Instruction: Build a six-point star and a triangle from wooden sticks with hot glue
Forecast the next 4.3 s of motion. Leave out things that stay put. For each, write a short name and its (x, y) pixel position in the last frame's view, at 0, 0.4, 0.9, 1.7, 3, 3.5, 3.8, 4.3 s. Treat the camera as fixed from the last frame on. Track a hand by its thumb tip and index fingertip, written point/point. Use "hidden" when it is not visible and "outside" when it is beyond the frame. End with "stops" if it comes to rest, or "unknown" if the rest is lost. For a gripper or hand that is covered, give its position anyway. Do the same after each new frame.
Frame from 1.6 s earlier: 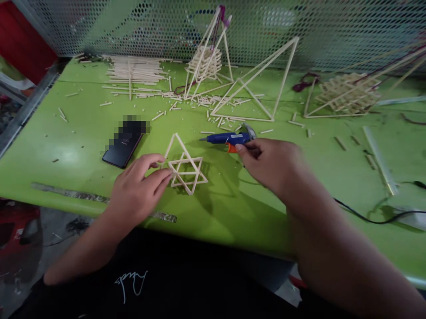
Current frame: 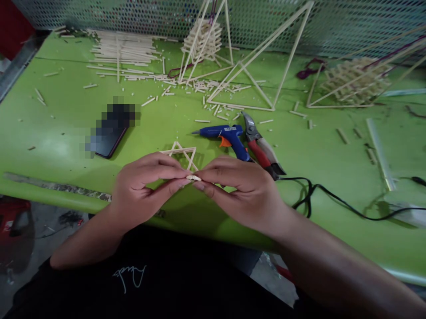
small wooden stick triangle: (192, 180) (191, 181) (191, 187) (192, 188) (184, 182) (175, 155) (179, 163) (183, 162)
left hand: (188, 180)/(197, 179) (188, 179)/(197, 179) (186, 179)/(203, 163) (185, 179)/(203, 170) (187, 184)/(195, 168) (160, 156)/(159, 145) (173, 176)/(179, 165) (171, 174)/(179, 172)
right hand: (191, 183)/(184, 191) (190, 184)/(186, 193) (184, 189)/(189, 196) (183, 189)/(194, 200) (194, 184)/(191, 189) (187, 155)/(185, 148) (232, 134)/(233, 140) (229, 137)/(232, 138)

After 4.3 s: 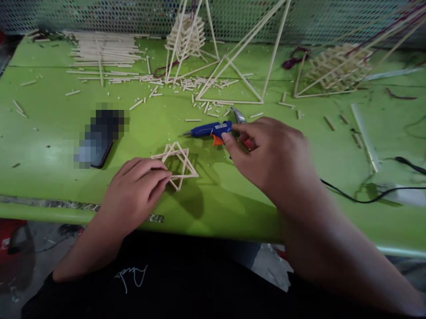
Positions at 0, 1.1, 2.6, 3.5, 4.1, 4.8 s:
small wooden stick triangle: (177, 165) (186, 171) (187, 177) (171, 154) (178, 164) (174, 161)
blue hot glue gun: (216, 130) (216, 130) (216, 130) (216, 130) (216, 131) (242, 111)
left hand: (166, 179)/(174, 177) (168, 177)/(169, 171) (167, 175)/(169, 169) (147, 162)/(150, 156) (162, 183)/(176, 173) (169, 178)/(173, 171)
right hand: (221, 136)/(223, 137) (200, 168)/(194, 171) (208, 175)/(208, 185) unknown

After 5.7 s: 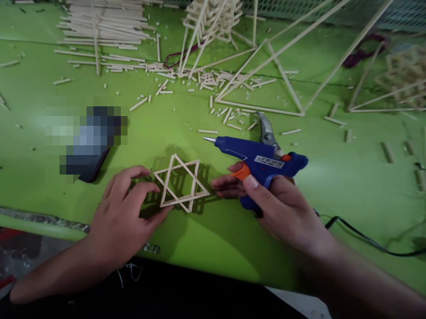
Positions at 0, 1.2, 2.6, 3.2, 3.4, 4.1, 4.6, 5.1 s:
blue hot glue gun: (260, 163) (267, 177) (290, 189) (271, 185) (268, 180) (264, 182) (262, 183) (258, 185)
left hand: (165, 199)/(156, 192) (161, 203)/(163, 196) (196, 207)/(187, 155) (193, 209)/(188, 150) (198, 216)/(182, 150) (196, 206)/(174, 154) (198, 204)/(175, 155) (198, 203)/(177, 153)
right hand: (239, 175)/(223, 173) (239, 191)/(220, 185) (279, 205)/(243, 196) (258, 200)/(243, 212) (254, 193)/(262, 223) unknown

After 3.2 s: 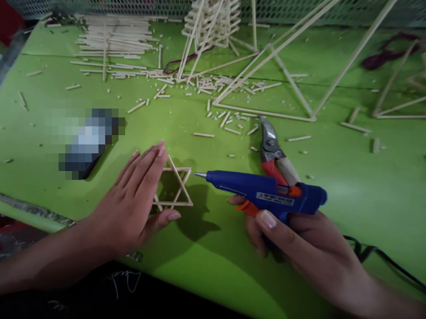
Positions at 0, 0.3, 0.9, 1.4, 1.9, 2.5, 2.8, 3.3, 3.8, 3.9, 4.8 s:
blue hot glue gun: (265, 195) (261, 189) (259, 191) (257, 193) (252, 195) (251, 195) (251, 193) (257, 196) (253, 196) stops
left hand: (177, 215)/(171, 150) (183, 223)/(168, 150) (182, 212)/(165, 155) (185, 210)/(166, 157) stops
right hand: (246, 210)/(235, 224) (242, 202)/(255, 239) unknown

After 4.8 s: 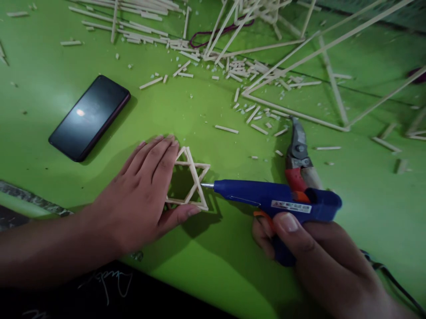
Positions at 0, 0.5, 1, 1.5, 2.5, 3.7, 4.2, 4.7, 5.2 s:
small wooden stick triangle: (184, 185) (182, 184) (176, 181) (159, 177) stops
blue hot glue gun: (280, 202) (292, 198) (302, 197) (218, 181) (230, 181) (205, 206) (210, 198) (209, 203) (228, 217)
left hand: (198, 209)/(184, 143) (196, 206)/(175, 141) (194, 204)/(166, 133) (193, 271)/(215, 227) (207, 302)/(211, 226) (193, 290)/(211, 251) (203, 267)/(197, 243) (213, 285)/(200, 244) (224, 292)/(197, 257)
right hand: (264, 212)/(272, 257) (283, 205)/(258, 234) (295, 216)/(260, 227) (186, 232)/(176, 177) unknown

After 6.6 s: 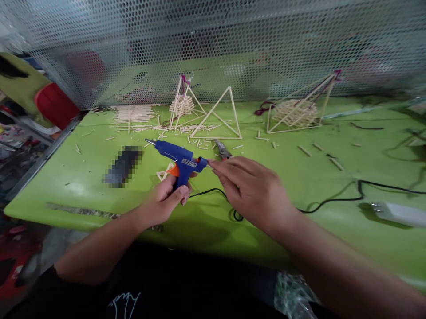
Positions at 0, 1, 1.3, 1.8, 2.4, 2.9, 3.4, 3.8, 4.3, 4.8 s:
small wooden stick triangle: (165, 174) (165, 174) (165, 174) (165, 174) (165, 174) (175, 178) (176, 175) stops
blue hot glue gun: (181, 160) (178, 160) (176, 159) (175, 159) (215, 155) (216, 166) (220, 167) (225, 170) (223, 171) (220, 172)
long translucent glue stick: (213, 164) (232, 173) (232, 178) (234, 189) (288, 192) (290, 149) (249, 151) (247, 157) (241, 157) (238, 157)
left hand: (188, 188)/(193, 182) (189, 190)/(193, 178) (186, 187)/(192, 180) (184, 187)/(192, 178) (188, 201)/(195, 184) (171, 190)/(179, 181) (172, 188)/(175, 166) (176, 191)/(175, 161) stops
right hand: (220, 172)/(204, 165) (234, 200)/(217, 192) (194, 202)/(203, 214) (185, 188)/(178, 174) (199, 171)/(188, 168) (211, 168)/(208, 183) (214, 166)/(223, 192) (217, 171)/(221, 192) (216, 171)/(224, 191) (212, 172)/(221, 194)

